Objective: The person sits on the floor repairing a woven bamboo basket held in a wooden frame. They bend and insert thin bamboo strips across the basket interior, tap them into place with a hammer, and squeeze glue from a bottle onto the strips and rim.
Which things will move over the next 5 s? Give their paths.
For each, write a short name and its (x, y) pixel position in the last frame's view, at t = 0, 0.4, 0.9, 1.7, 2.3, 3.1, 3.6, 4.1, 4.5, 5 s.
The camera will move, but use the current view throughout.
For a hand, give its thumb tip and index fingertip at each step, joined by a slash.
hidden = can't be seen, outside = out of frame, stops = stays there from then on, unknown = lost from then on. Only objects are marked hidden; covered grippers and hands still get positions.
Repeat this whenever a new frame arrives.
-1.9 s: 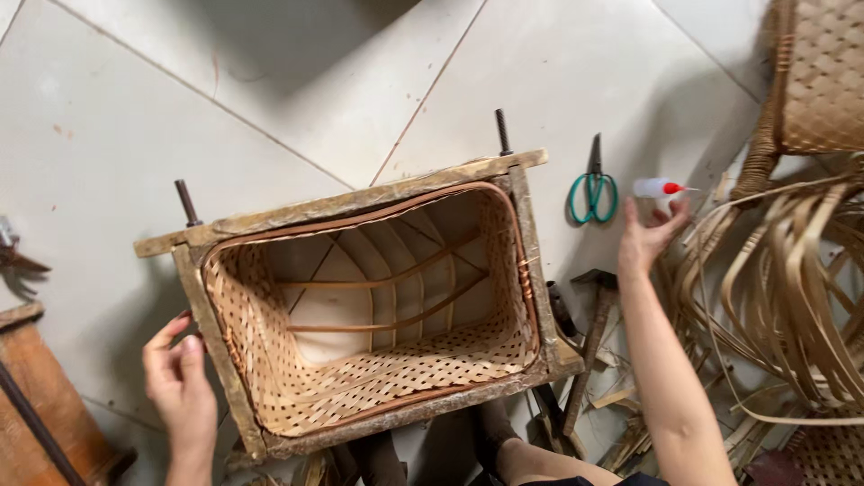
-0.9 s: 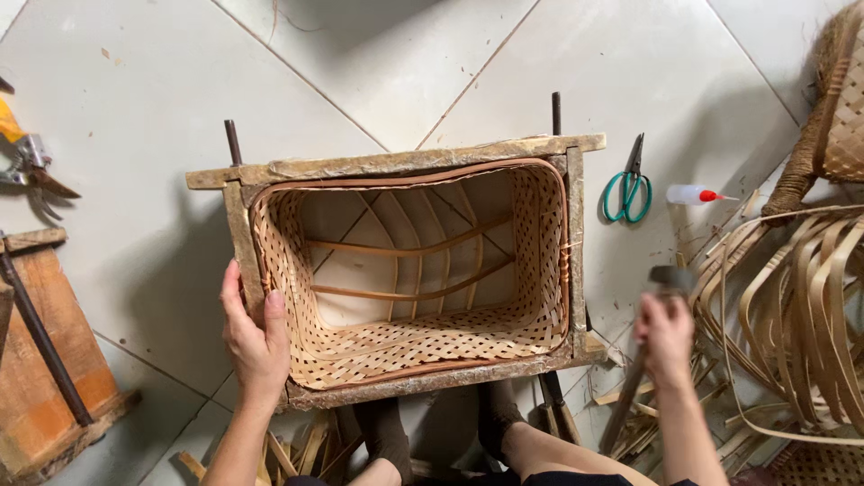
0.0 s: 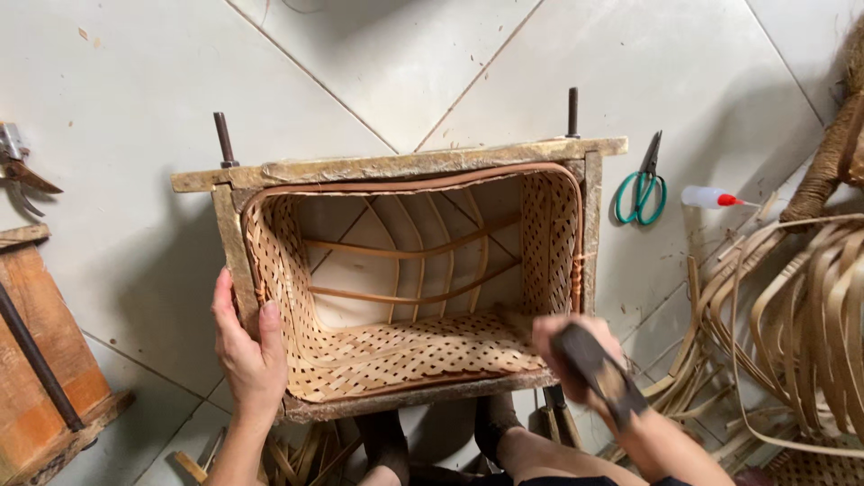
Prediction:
hammer with wooden handle: (562, 347) (502, 380) (460, 387) (422, 369) (677, 319) (654, 302) stops
glue bottle with red cap: (709, 197) (709, 197) (709, 197) (709, 197) (709, 197) (720, 195) (496, 302) hidden hidden hidden
right hand: (549, 360)/(549, 363) (479, 392)/(495, 394) (416, 396)/(434, 389) (444, 394)/(440, 377) (704, 243)/(690, 259) (690, 176)/(715, 169) (523, 300)/(502, 282) (516, 311)/(499, 298) (521, 325)/(501, 305) (515, 319)/(509, 310)

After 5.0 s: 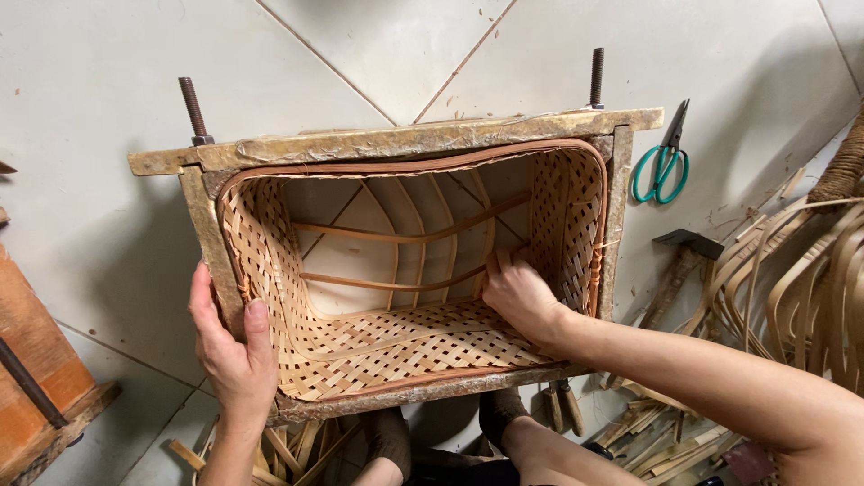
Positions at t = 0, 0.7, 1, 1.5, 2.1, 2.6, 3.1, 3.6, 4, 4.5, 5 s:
glue bottle with red cap: hidden (418, 303) (414, 302) (407, 300) (338, 250) (335, 244) (399, 185) (396, 180) (459, 198) (502, 189) (502, 189)
left hand: (254, 300)/(204, 272) (260, 299)/(206, 265) (260, 299)/(207, 264) (263, 299)/(208, 263) (263, 294)/(210, 260) (263, 295)/(210, 260) (266, 291)/(211, 256) (267, 291)/(212, 256) (264, 288)/(213, 252) (261, 286)/(205, 251) (259, 287)/(203, 252)
right hand: (518, 300)/(512, 291) (440, 306)/(415, 292) (432, 309)/(413, 292) (435, 298)/(409, 284) (359, 252)/(347, 230) (365, 245)/(343, 226) (408, 200)/(415, 165) (403, 190)/(406, 163) (461, 210)/(477, 184) (493, 195)/(515, 184) (492, 193)/(510, 190)

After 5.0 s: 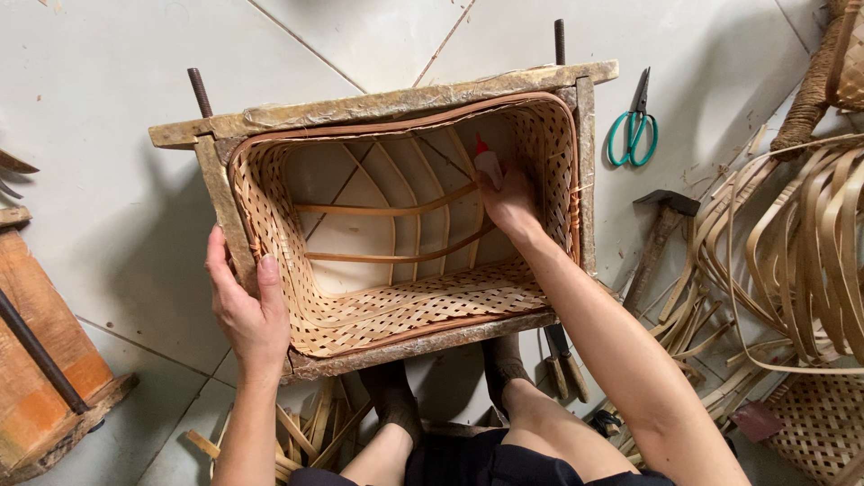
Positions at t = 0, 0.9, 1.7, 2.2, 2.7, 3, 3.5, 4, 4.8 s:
glue bottle with red cap: (487, 163) (505, 218) (502, 227) (503, 226) (565, 163) (678, 123) (680, 135) (681, 116) (693, 129)
left hand: (267, 257)/(214, 229) (271, 255)/(219, 228) (269, 255)/(215, 228) (267, 256)/(216, 228) (295, 258)/(217, 224) (296, 261)/(228, 227) (445, 317)/(448, 295) (412, 316)/(424, 301) (454, 316)/(454, 295)
right hand: (479, 172)/(496, 171) (497, 219)/(499, 218) (495, 225)/(490, 230) (497, 223)/(493, 232) (558, 185)/(567, 156) (657, 120)/(691, 109) (652, 131)/(701, 119) (684, 92)/(712, 111) (673, 121)/(729, 110)

